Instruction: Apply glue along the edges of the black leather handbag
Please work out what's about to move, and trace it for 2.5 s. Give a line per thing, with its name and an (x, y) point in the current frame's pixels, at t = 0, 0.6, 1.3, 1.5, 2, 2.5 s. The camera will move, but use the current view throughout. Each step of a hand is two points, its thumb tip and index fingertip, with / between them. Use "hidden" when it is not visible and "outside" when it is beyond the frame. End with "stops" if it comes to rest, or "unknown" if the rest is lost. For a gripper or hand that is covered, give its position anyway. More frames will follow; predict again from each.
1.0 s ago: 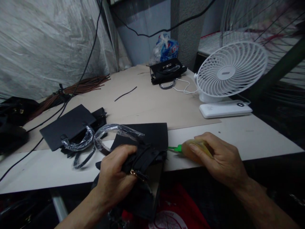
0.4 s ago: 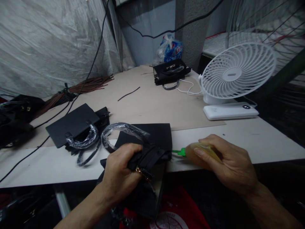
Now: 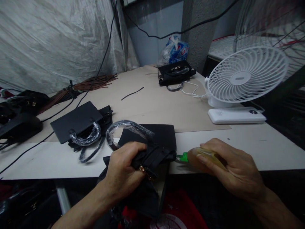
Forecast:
glue bottle with green nozzle: (204, 160) (205, 162) (202, 153) (210, 156) (212, 172) (214, 186)
right hand: (201, 155)/(200, 156) (201, 155)/(200, 154) (200, 150)/(200, 147) (205, 149)/(205, 146) (206, 167)/(204, 165) (208, 185)/(203, 181)

